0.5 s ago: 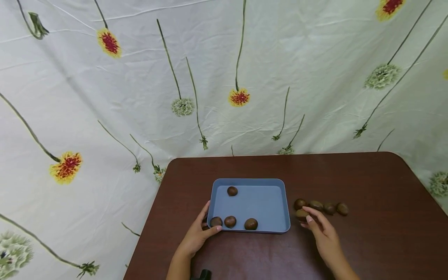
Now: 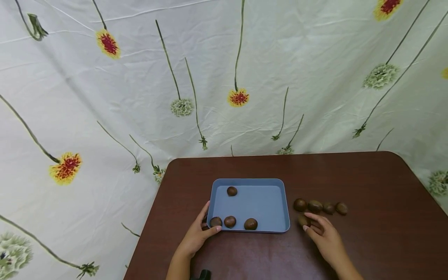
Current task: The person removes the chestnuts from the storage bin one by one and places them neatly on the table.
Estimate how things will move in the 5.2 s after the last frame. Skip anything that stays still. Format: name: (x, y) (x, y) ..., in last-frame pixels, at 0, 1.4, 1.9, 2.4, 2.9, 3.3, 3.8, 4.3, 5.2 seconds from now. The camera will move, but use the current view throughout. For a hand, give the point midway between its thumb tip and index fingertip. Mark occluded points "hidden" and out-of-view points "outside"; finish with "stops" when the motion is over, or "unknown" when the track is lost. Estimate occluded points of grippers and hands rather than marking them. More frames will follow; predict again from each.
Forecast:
right hand: (294, 218) (295, 218) (297, 213) (285, 217) (268, 219) (255, 219) (241, 218) (237, 219) (240, 213)

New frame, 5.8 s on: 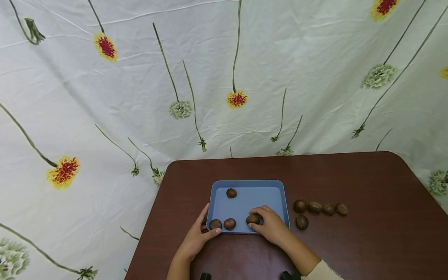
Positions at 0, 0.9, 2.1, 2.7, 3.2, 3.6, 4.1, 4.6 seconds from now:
brown chestnut: (253, 220) (253, 214) (279, 209) (305, 214) (317, 217) (319, 221) stops
right hand: (240, 218) (241, 212) (267, 207) (295, 211) (306, 214) (308, 216) stops

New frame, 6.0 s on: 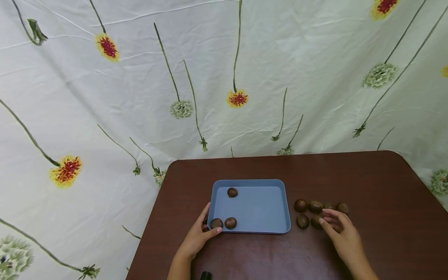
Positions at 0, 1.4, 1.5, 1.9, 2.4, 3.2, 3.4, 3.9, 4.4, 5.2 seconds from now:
brown chestnut: (231, 222) (231, 222) (231, 222) (231, 222) (231, 222) (232, 224) (232, 223) (232, 223) (235, 215) (248, 208)
right hand: (312, 213) (261, 216) (256, 217) (239, 218) (226, 221) (222, 222) (222, 222) (223, 222) (225, 213) (238, 207)

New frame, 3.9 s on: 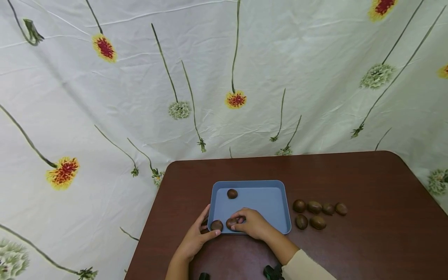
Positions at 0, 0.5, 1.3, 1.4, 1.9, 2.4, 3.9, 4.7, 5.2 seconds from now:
brown chestnut: (231, 224) (233, 216) (246, 209) (250, 209) (272, 204) (301, 208) (337, 225) (334, 223) (333, 223)
right hand: (221, 223) (224, 214) (237, 208) (241, 208) (262, 202) (291, 206) (324, 221) (323, 219) (327, 218)

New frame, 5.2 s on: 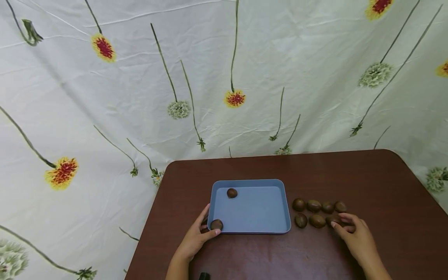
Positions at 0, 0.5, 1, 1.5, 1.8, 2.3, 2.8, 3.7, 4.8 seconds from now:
right hand: (326, 216) (329, 214) (316, 213) (293, 218) (276, 221) (255, 223) (233, 219) (212, 222) (210, 222)

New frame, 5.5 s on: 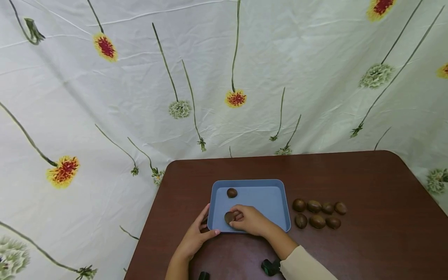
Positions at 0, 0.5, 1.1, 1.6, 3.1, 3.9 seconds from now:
brown chestnut: (230, 218) (241, 208) (267, 208) (298, 208) (349, 222) (348, 223)
right hand: (220, 218) (231, 209) (256, 208) (287, 206) (337, 217) (336, 219)

